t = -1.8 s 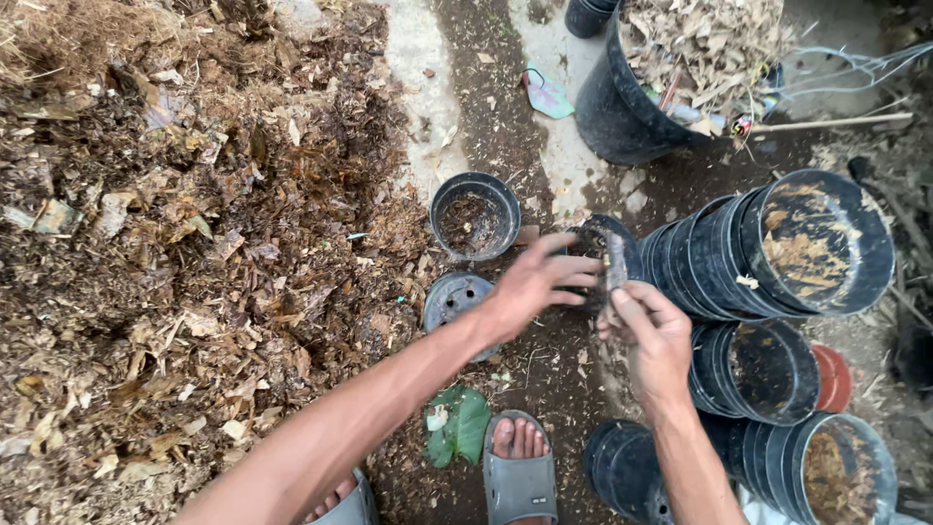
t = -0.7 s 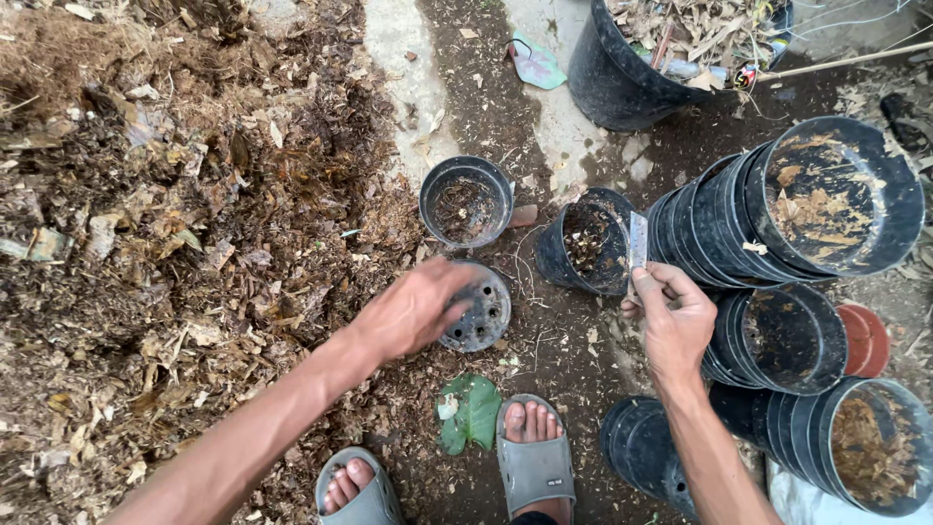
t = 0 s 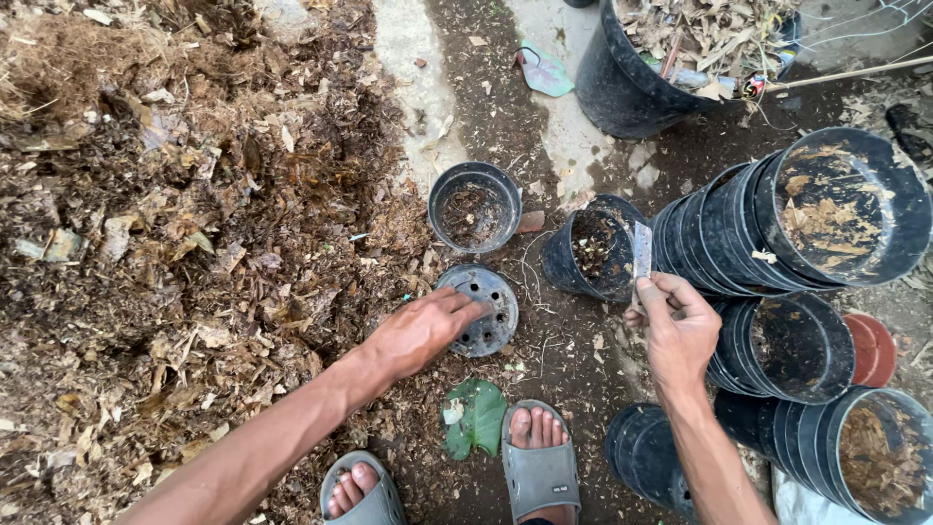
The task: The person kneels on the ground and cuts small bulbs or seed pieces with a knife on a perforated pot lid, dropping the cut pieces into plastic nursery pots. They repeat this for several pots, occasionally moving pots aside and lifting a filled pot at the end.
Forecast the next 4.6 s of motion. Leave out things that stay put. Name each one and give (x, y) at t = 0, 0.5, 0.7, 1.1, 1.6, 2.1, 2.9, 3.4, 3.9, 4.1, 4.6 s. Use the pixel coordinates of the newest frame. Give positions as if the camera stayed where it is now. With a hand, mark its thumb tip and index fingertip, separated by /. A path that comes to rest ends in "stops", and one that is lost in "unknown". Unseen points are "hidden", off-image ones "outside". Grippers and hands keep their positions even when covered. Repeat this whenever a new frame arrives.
small metal knife blade: (641, 254) (669, 248) (646, 254) (546, 309) (554, 309) (558, 306) (493, 392) stops
small brown bulb: hidden hidden hidden hidden hidden hidden (438, 323) (480, 332) (487, 341) (489, 343) (485, 332)
left hand: (450, 315)/(491, 299) (559, 235)/(591, 208) (453, 207)/(484, 197) (464, 211)/(472, 208) (473, 224)/(473, 230) (484, 187)/(499, 171) (430, 335)/(425, 305) (455, 347)/(451, 314) (481, 360)/(485, 330) (481, 359)/(485, 334) (470, 346)/(471, 321)
right hand: (644, 282)/(640, 276) (670, 277)/(664, 272) (649, 287)/(645, 279) (565, 334)/(561, 325) (568, 333)/(567, 326) (570, 334)/(569, 327) (518, 375)/(511, 365) (472, 353)/(470, 319) (493, 348)/(486, 336) (496, 350)/(488, 340) (491, 352)/(481, 334)

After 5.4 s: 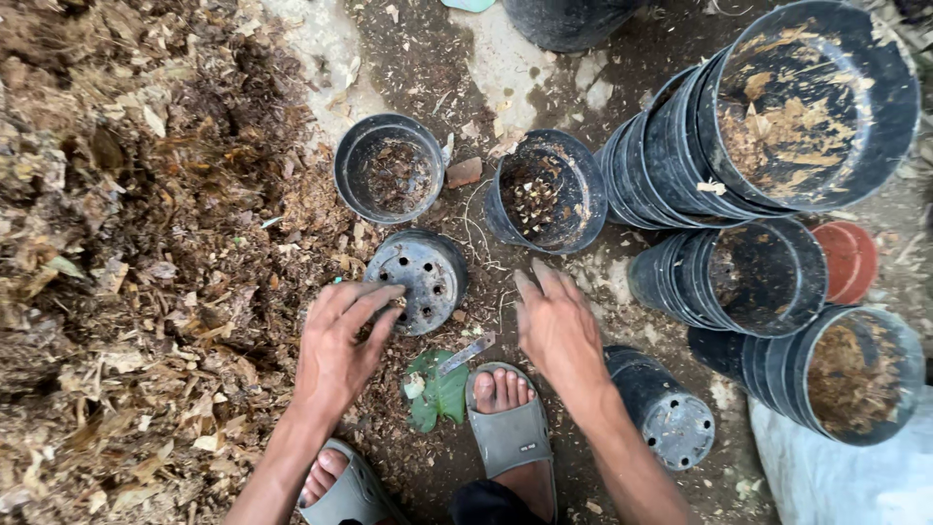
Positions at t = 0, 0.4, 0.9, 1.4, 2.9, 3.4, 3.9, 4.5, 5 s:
small metal knife blade: (466, 353) (466, 353) (458, 364) (473, 338) (491, 279) (452, 291) (418, 282) (418, 280) (424, 286)
small brown bulb: (398, 302) (427, 294) (427, 293) (423, 293) (423, 293) (416, 283) stops
left hand: (400, 314)/(402, 291) (433, 305)/(428, 278) (436, 301)/(426, 282) (417, 292)/(416, 274) (425, 303)/(408, 267) (425, 290)/(408, 256) (436, 294)/(414, 258) (435, 292)/(421, 264) (434, 293)/(416, 266)
right hand: (527, 303)/(520, 276) (505, 361)/(485, 336) (509, 353)/(499, 337) (523, 338)/(509, 322) (529, 306)/(522, 287) (489, 306)/(487, 287) (468, 304)/(465, 287) (466, 302)/(461, 288) (467, 306)/(462, 296)

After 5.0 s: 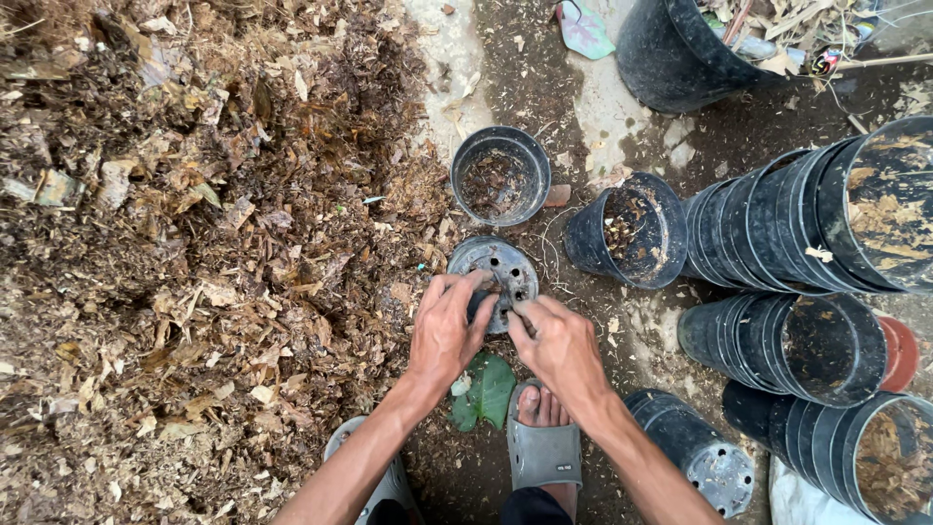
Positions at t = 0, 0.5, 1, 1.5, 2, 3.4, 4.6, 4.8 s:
right hand: (518, 319)/(515, 310) (532, 310)/(536, 296) (524, 315)/(524, 301) (516, 321)/(519, 315) (506, 325)/(509, 316) (517, 329)/(519, 316) (510, 327)/(509, 315) (508, 327)/(505, 315)

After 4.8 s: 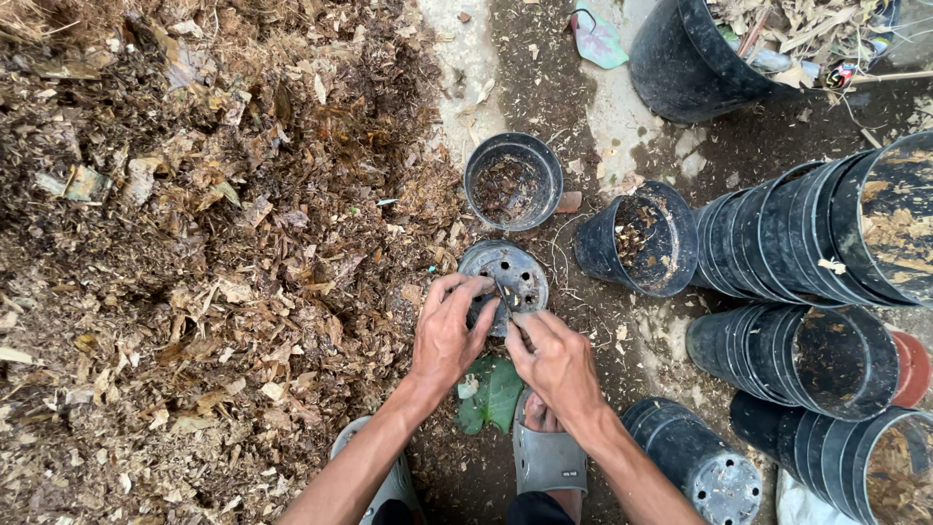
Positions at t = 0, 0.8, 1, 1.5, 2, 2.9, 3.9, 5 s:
small metal knife blade: (503, 299) (545, 299) (517, 329) (513, 322) stops
left hand: (494, 305)/(487, 280) (486, 303)/(481, 276) (479, 295)/(484, 271) (454, 295)/(471, 271) (449, 296)/(465, 274) (436, 302)/(449, 279) (439, 302)/(454, 282) (432, 298)/(448, 279)
right hand: (516, 332)/(513, 320) (551, 331)/(548, 319) (544, 340)/(541, 327) (514, 314)/(516, 292) (535, 299)/(533, 284) (503, 312)/(478, 290) (673, 241)/(670, 223) (571, 287)/(569, 272)

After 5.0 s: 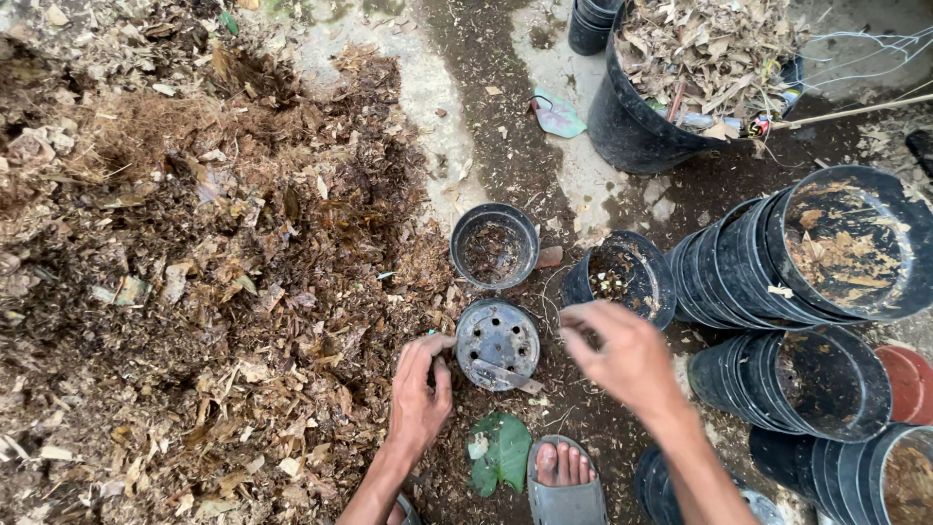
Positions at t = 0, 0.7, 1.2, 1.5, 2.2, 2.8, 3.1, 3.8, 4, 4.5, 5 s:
small brown bulb: hidden hidden hidden hidden (502, 377) (519, 399) (518, 389) (543, 398) (542, 399) (510, 378) (528, 383)
left hand: (438, 360)/(451, 340) (460, 262)/(470, 256) (486, 266)/(492, 263) (483, 246)/(487, 238) (497, 395)/(501, 366) (504, 403)/(515, 385) (507, 390)/(520, 384) (529, 409)/(536, 396) (532, 414)/(542, 398) (516, 395)/(519, 373) (522, 392)/(531, 369)
right hand: (567, 335)/(562, 321) (500, 445)/(500, 430) (541, 439)/(556, 431) (535, 447)/(551, 430) (517, 387)/(514, 367) (546, 407)/(533, 407) (558, 388)/(550, 391) (554, 399)/(548, 386) (555, 398)/(543, 392) (596, 359)/(595, 352) (538, 402)/(538, 380)

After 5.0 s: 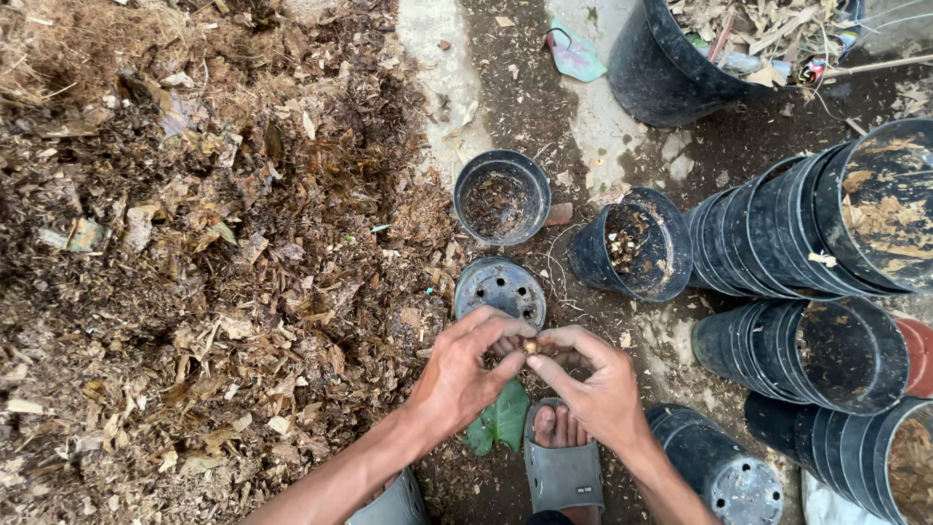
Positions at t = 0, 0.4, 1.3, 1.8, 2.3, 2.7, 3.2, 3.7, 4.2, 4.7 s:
small metal knife blade: (521, 343) (521, 343) (521, 343) (519, 343) (553, 320) (521, 331) (510, 321) (513, 325) (509, 321) (541, 308)
small brown bulb: (529, 346) (532, 333) (512, 313) (470, 304) (504, 315) (502, 322) (506, 322) (509, 325) (507, 325) (498, 322)
left hand: (524, 355)/(533, 332) (525, 351)/(530, 320) (503, 332)/(504, 306) (464, 321)/(466, 298) (491, 340)/(503, 318) (495, 340)/(490, 316) (497, 337)/(494, 316) (499, 337)/(497, 317) (496, 338)/(495, 317) (493, 338)/(484, 313)
right hand: (538, 364)/(538, 342) (541, 359)/(550, 326) (564, 337)/(574, 329) (530, 359)/(541, 334) (560, 359)/(558, 346) (539, 359)/(536, 342) (543, 375)/(527, 354) (546, 377)/(529, 353) (531, 364)/(524, 348) (549, 347)/(546, 338)

